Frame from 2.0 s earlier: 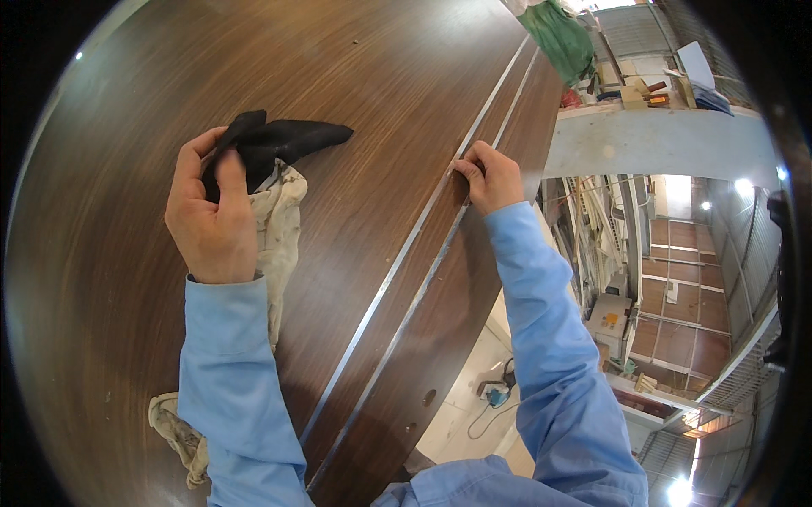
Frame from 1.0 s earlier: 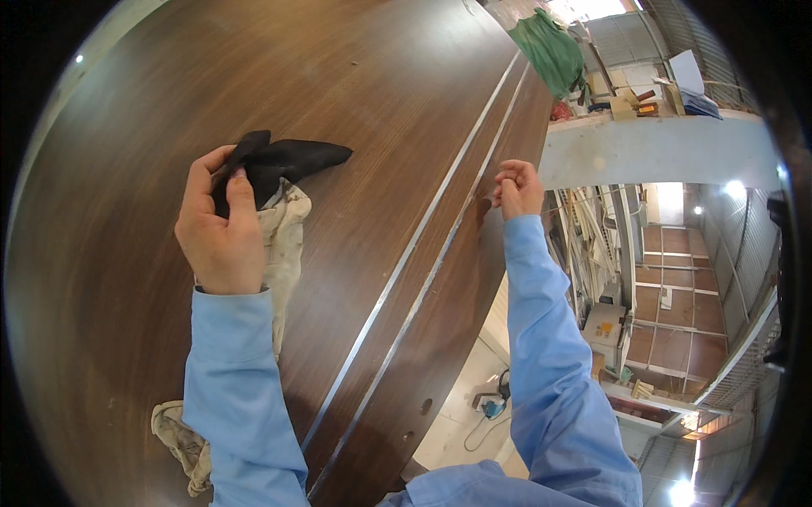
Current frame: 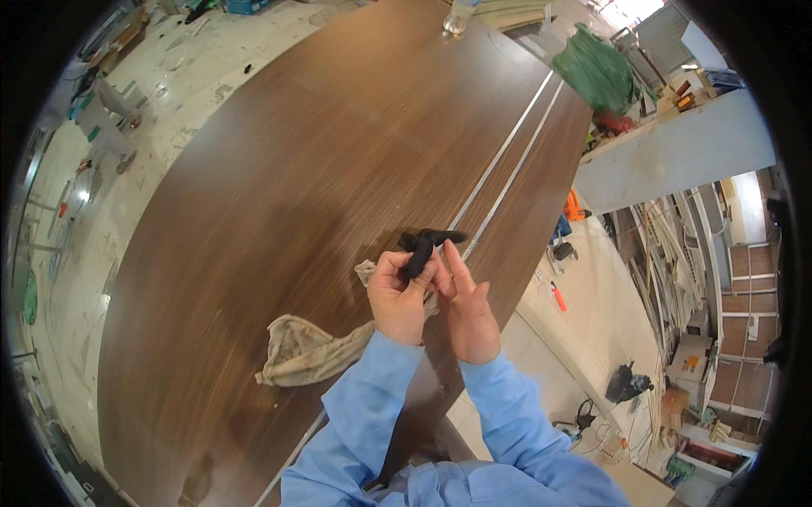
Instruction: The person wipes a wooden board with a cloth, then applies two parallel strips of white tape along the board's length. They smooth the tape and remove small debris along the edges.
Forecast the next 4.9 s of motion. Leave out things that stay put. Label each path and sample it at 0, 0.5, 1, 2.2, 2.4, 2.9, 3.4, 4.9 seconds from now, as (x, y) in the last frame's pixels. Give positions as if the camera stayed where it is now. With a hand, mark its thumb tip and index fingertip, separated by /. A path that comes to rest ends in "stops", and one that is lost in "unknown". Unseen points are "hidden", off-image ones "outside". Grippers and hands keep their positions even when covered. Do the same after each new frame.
black cloth: (422, 248) (442, 349) (352, 296) (501, 100) (470, 183) (512, 82) (518, 90) (536, 80)
stained beige rag: (317, 349) (322, 376) (372, 295) (472, 106) (483, 193) (501, 101) (517, 104) (539, 90)
left hand: (433, 271)/(419, 262) (459, 369)/(462, 348) (367, 315)/(340, 289) (514, 131)/(511, 103) (483, 227)/(484, 186) (520, 113)/(526, 86) (522, 123)/(526, 95) (535, 97)/(534, 79)
right hand: (493, 282)/(444, 244) (526, 411)/(483, 340) (563, 399)/(560, 392) (564, 161)/(568, 148) (557, 133)/(557, 124) (562, 142)/(563, 137) (557, 144)/(558, 139) (562, 98)/(569, 91)

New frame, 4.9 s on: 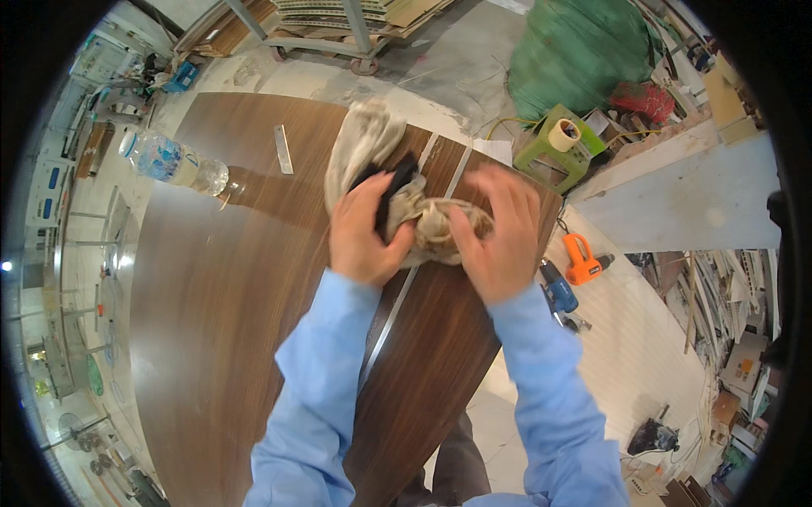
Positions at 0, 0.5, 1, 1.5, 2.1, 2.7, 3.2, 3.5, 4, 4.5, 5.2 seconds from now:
black cloth: (391, 188) (377, 222) (365, 234) (346, 216) (367, 216) (432, 254) (424, 320) (395, 284) stops
stained beige rag: (409, 203) (388, 216) (422, 243) (422, 234) (428, 225) (436, 220) (472, 230) (478, 223) stops
left hand: (401, 229)/(390, 182) (361, 245)/(374, 226) (344, 223)/(351, 202) (310, 221)/(311, 192) (334, 225)/(335, 197) (411, 278)/(422, 256) (402, 326)/(435, 292) (352, 239)/(377, 211) (341, 229)/(365, 203) stops
right hand: (457, 214)/(478, 179) (435, 162)/(459, 132) (450, 169)/(465, 127) (457, 146)/(463, 143) (454, 154)/(456, 142) (458, 144)/(461, 141) (505, 137)/(505, 137) (455, 160)/(467, 134) (458, 154)/(461, 134) (462, 148)/(467, 136) (459, 138)/(464, 136)

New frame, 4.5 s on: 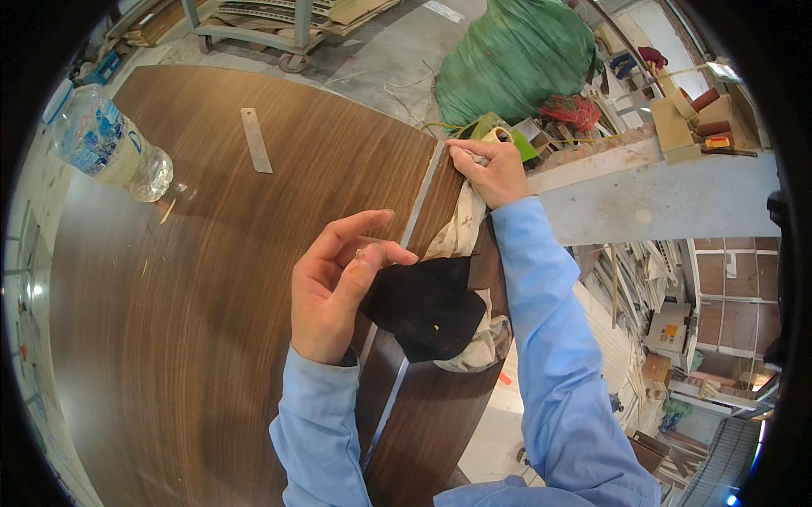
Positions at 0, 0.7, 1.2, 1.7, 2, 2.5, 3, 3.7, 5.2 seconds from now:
stained beige rag: (461, 231) (460, 231) (459, 233) (464, 233) (461, 236) (463, 236) (456, 245) (442, 402) (452, 374)
left hand: (373, 251)/(382, 215) (377, 251)/(386, 215) (378, 253)/(386, 214) (383, 253)/(390, 215) (382, 253)/(394, 217) (381, 252)/(394, 216) (383, 255)/(390, 216) (332, 233)/(351, 201) (370, 227)/(378, 199)
right hand: (449, 157)/(449, 144) (448, 147)/(446, 144) (433, 169)/(439, 139) (441, 147)/(440, 139) (434, 180)/(443, 126) (441, 164)/(436, 134) (440, 185)/(454, 181) (434, 320)/(433, 305) (420, 278)/(435, 282)

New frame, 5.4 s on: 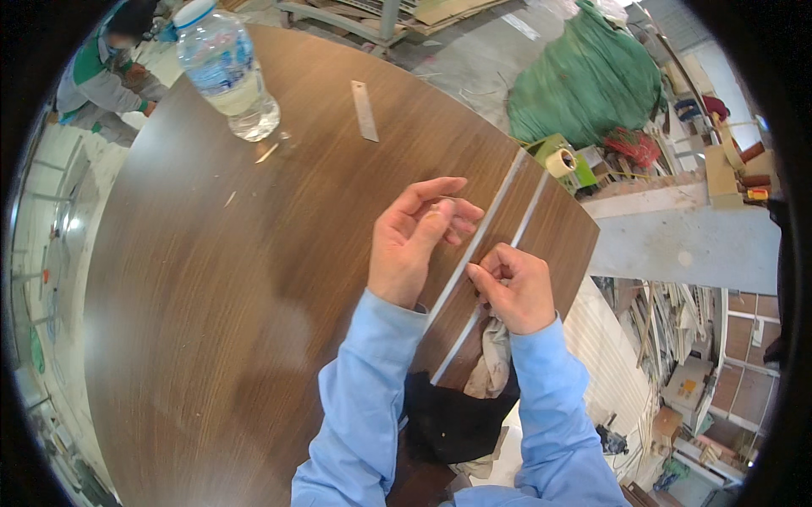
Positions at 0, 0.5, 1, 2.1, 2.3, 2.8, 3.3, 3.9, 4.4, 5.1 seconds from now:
stained beige rag: (490, 364) (489, 359) (489, 358) (488, 357) (488, 359) (494, 352) (488, 377) (518, 343) (534, 327) (545, 305)
right hand: (476, 272)/(488, 280) (472, 267)/(482, 278) (470, 260)/(479, 273) (473, 255)/(481, 270) (468, 265)/(478, 279) (504, 243)/(504, 246) (486, 317)/(496, 323) (520, 231)/(526, 245) (523, 221)/(536, 225) (537, 193)/(548, 200)

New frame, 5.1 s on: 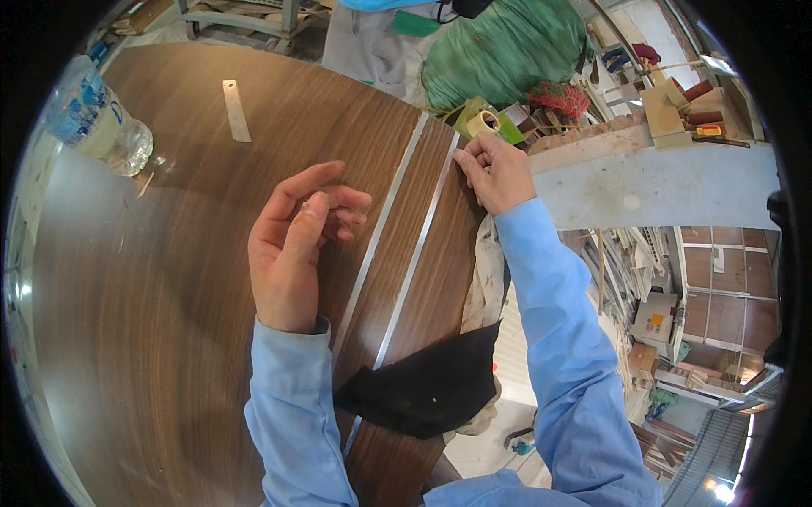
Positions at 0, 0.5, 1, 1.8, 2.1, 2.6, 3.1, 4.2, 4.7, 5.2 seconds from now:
stained beige rag: (485, 281) (480, 248) (484, 244) (485, 239) (485, 238) (484, 240) (484, 240) (481, 244) (484, 239) (488, 234)
right hand: (454, 159)/(469, 165) (426, 127)/(443, 128) (428, 136)/(442, 144) (427, 130)/(442, 140) (426, 137)/(443, 145) (426, 136)/(441, 143) (428, 129)/(442, 139) (415, 133)/(428, 143) (419, 140)/(432, 152) (422, 131)/(428, 145)

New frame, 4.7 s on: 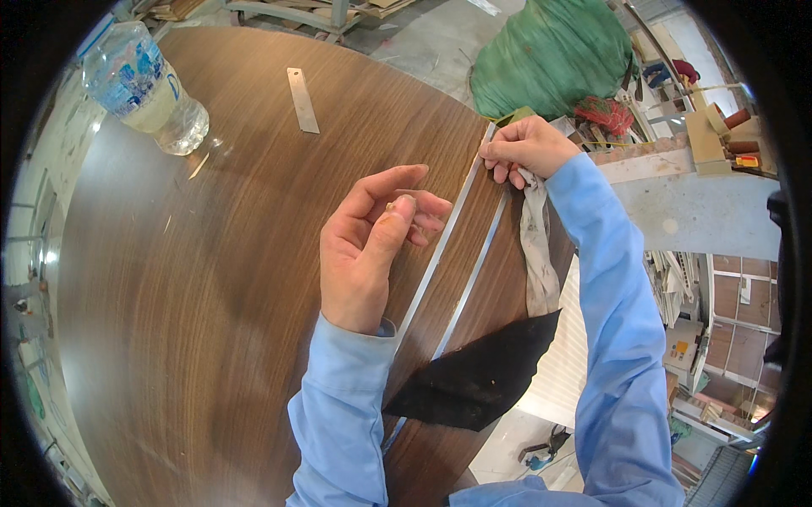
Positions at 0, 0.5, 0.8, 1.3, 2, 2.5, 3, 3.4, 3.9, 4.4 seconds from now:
black cloth: (480, 379) (480, 379) (480, 379) (480, 379) (480, 379) (437, 426) (463, 396) (474, 408) (503, 396) hidden
stained beige rag: (538, 253) (541, 249) (544, 243) (544, 244) (543, 249) (503, 331) (507, 317) (511, 304) (513, 298) (529, 331)
left hand: (404, 200)/(418, 171) (404, 199)/(418, 172) (402, 198)/(418, 169) (404, 198)/(423, 170) (400, 197)/(418, 168) (380, 196)/(393, 161) (434, 358)/(437, 297) (455, 470)/(449, 439) (482, 454)/(489, 423) (483, 457)/(490, 430)
right hand: (483, 150)/(493, 163) (485, 140)/(490, 156) (489, 135)/(496, 149) (488, 139)/(501, 149) (490, 143)/(496, 147) (405, 400)/(403, 349) (512, 262)/(504, 257) (484, 291)/(486, 286) (474, 289)/(490, 290) (469, 292)/(491, 300)

